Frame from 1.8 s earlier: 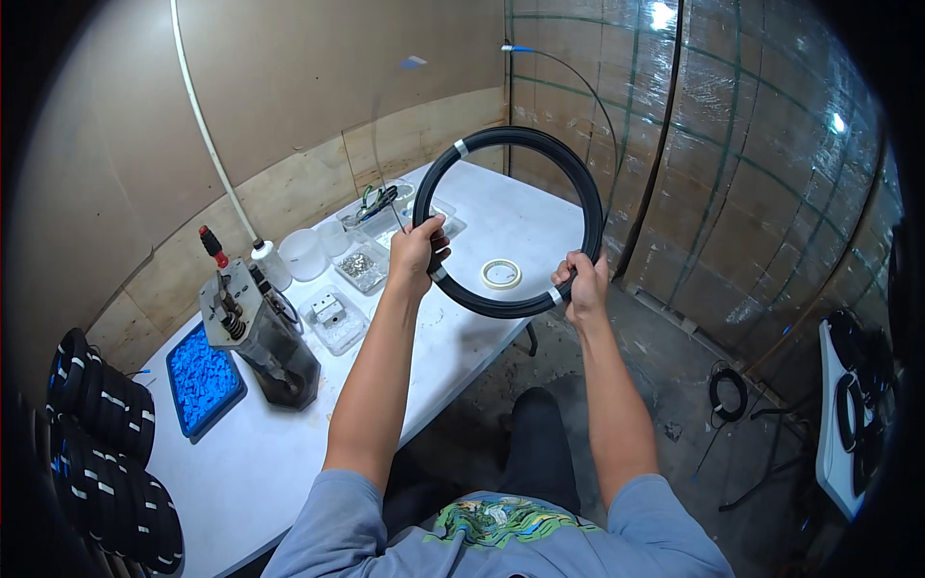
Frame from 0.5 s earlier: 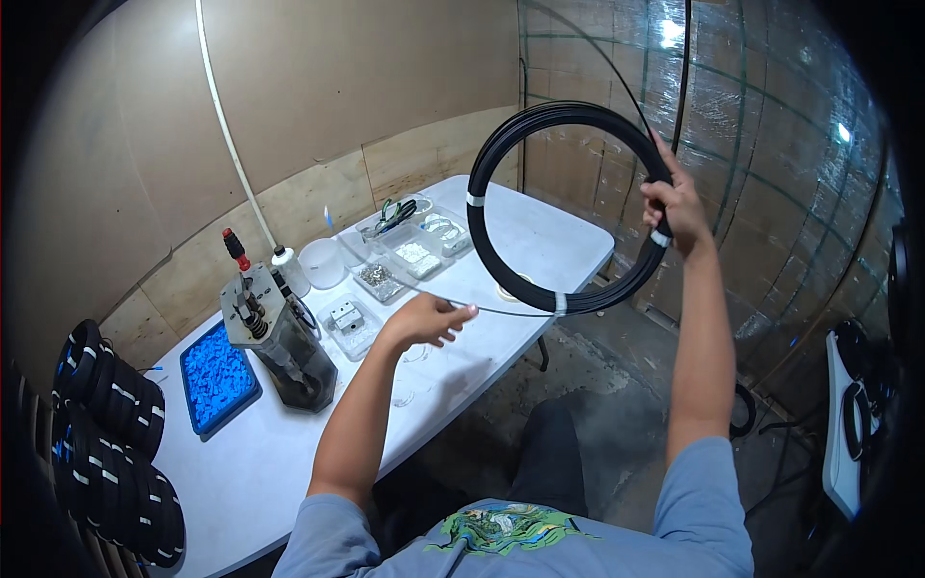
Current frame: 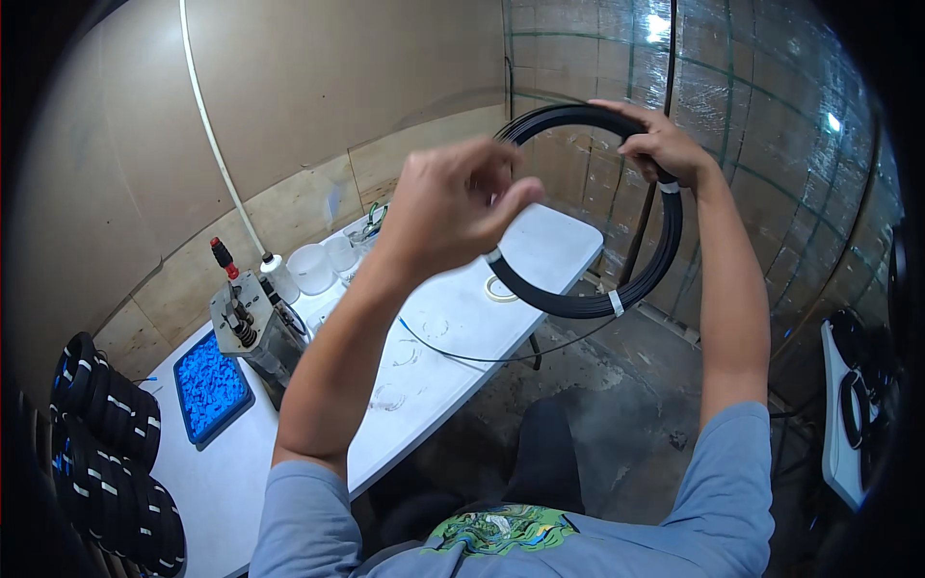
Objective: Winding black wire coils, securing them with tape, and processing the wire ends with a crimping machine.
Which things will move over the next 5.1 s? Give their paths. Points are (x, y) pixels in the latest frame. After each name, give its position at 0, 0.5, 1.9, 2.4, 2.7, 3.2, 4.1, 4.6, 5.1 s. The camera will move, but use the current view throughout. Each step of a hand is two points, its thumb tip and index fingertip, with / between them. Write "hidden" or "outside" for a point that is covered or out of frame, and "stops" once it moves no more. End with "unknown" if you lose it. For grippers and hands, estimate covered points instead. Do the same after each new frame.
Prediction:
black wire coil with blue connectors: (581, 211) (545, 256) (483, 233) (483, 263) (475, 268) (470, 271) (470, 328) (480, 308) (477, 307)
left hand: (540, 201)/(518, 172) (517, 197)/(499, 188) (413, 215)/(410, 228) (413, 248)/(413, 254) (412, 243)/(410, 243) (392, 245)/(394, 236) (417, 311)/(407, 313) (426, 296)/(421, 294) (430, 291)/(421, 291)
right hand: (629, 152)/(595, 102) (548, 191)/(510, 172) (538, 188)/(547, 160) (538, 209)/(541, 193) (539, 233)/(538, 217) (538, 239)/(545, 210) (519, 302)/(518, 283) (525, 284)/(521, 264) (521, 285)/(515, 260)

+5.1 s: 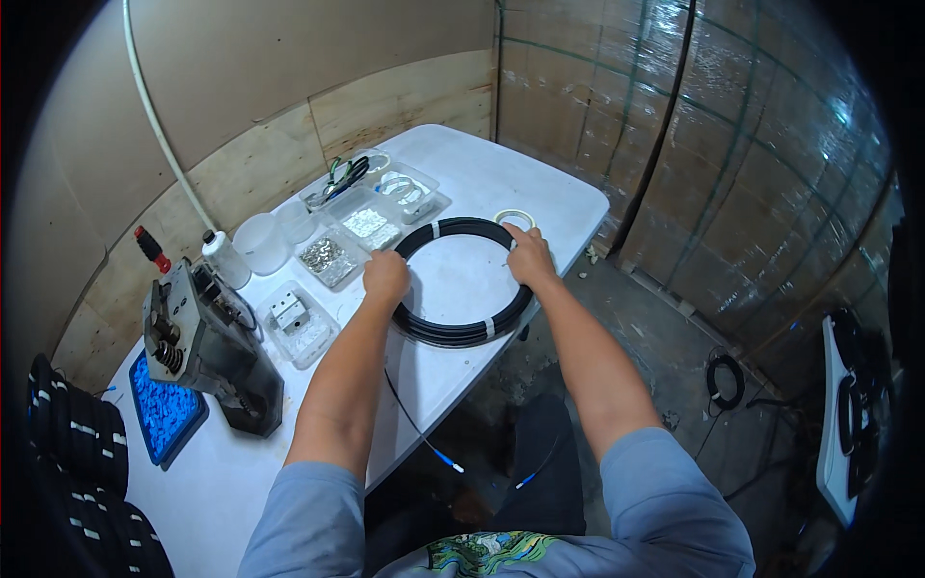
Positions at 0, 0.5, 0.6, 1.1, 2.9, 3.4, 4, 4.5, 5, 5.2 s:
black wire coil with blue connectors: (460, 282) (459, 280) (455, 280) (455, 279) (514, 180) (548, 121) (423, 143) (503, 236) (488, 251) (483, 284)
left hand: (403, 263)/(393, 263) (400, 260)/(388, 264) (397, 260)/(385, 263) (403, 261)/(386, 264) (400, 172)/(383, 173) (669, 139)/(592, 132) (375, 131)/(348, 123) (399, 204)/(390, 175) (376, 209)/(376, 206) (397, 257)/(382, 240)
right hand: (514, 257)/(507, 225) (514, 253)/(502, 232) (512, 253)/(499, 231) (513, 253)/(507, 228) (577, 216)/(589, 206) (495, 224)/(550, 210) (504, 198)/(512, 143) (515, 74)/(490, 54) (580, 195)/(578, 146) (550, 241)/(550, 207)

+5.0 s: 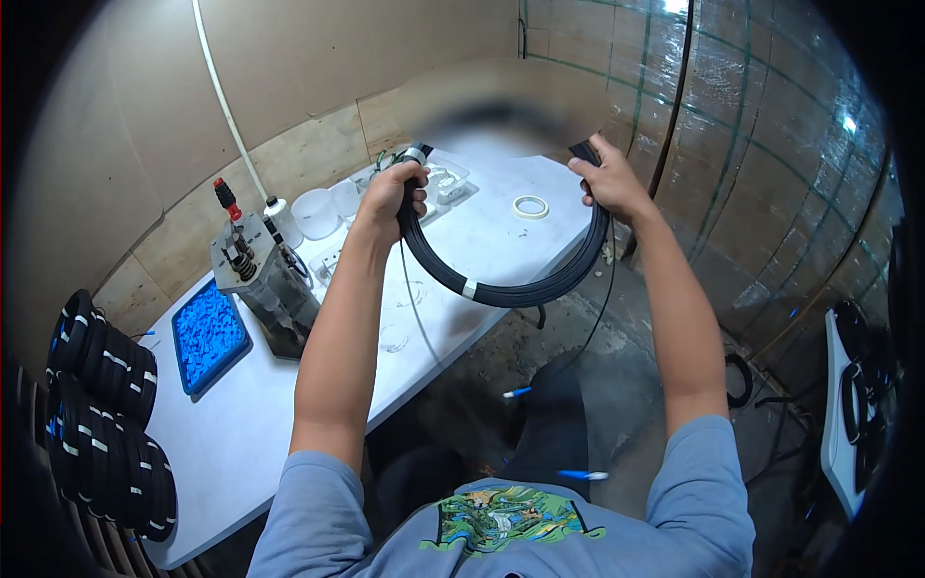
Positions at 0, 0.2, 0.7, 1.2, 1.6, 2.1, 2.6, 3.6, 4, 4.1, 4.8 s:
black wire coil with blue connectors: (504, 205) (501, 243) (487, 268) (488, 261) (490, 249) (496, 251) (501, 252) (515, 249) (505, 252) (500, 251) (480, 260)
left hand: (426, 170)/(426, 170) (436, 217)/(424, 206) (433, 247)/(429, 243) (439, 239)/(428, 239) (446, 255)/(424, 261) (442, 250)/(432, 251) (451, 241)/(437, 256) (428, 302)/(425, 296) (405, 322)/(405, 314) (400, 327)/(401, 319) (328, 343)/(326, 336)
right hand: (571, 167)/(570, 134) (554, 210)/(555, 186) (534, 245)/(537, 229) (536, 239)/(536, 224) (536, 236)/(541, 219) (530, 243)/(533, 237) (483, 299)/(498, 287) (482, 282)/(469, 261) (466, 288)/(460, 266) (461, 288)/(454, 267) (354, 329)/(347, 324)

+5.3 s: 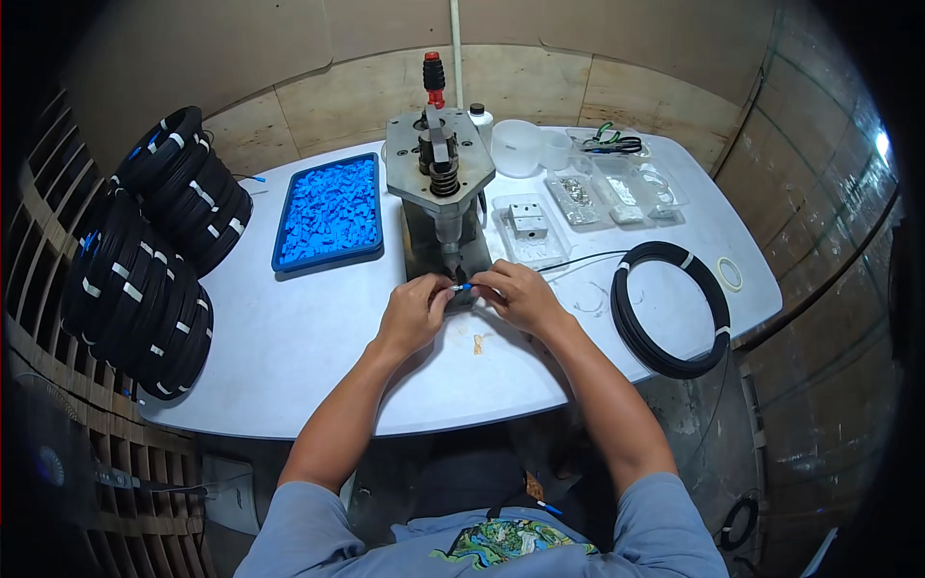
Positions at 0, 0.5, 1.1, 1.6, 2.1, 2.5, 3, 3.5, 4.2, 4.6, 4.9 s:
left hand: (448, 292)/(446, 288) (437, 285)/(436, 279) stops
right hand: (479, 293)/(478, 283) (496, 288)/(474, 274) stops

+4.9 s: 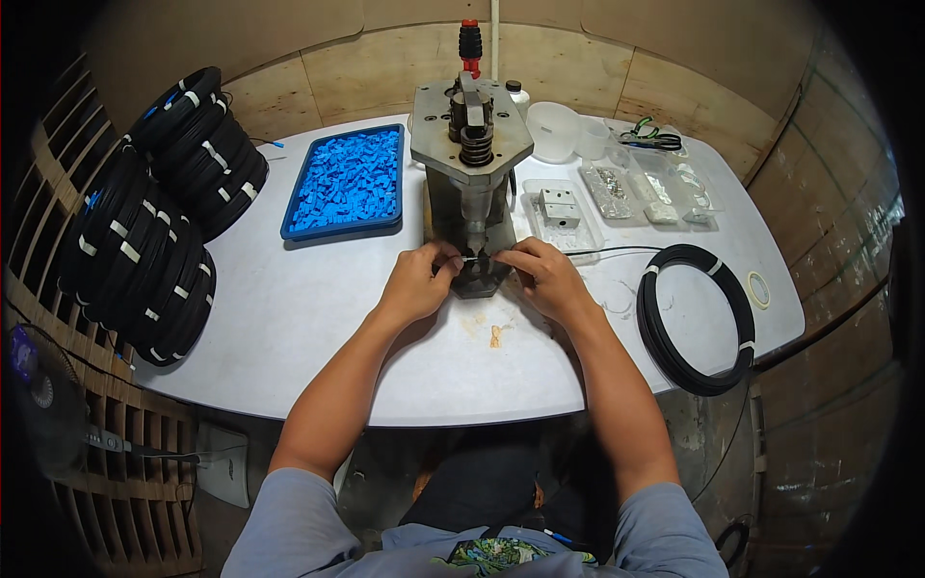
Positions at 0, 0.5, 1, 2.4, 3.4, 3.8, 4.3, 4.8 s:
right hand: (521, 279)/(500, 258) (520, 279)/(499, 259) (512, 272)/(501, 249) stops

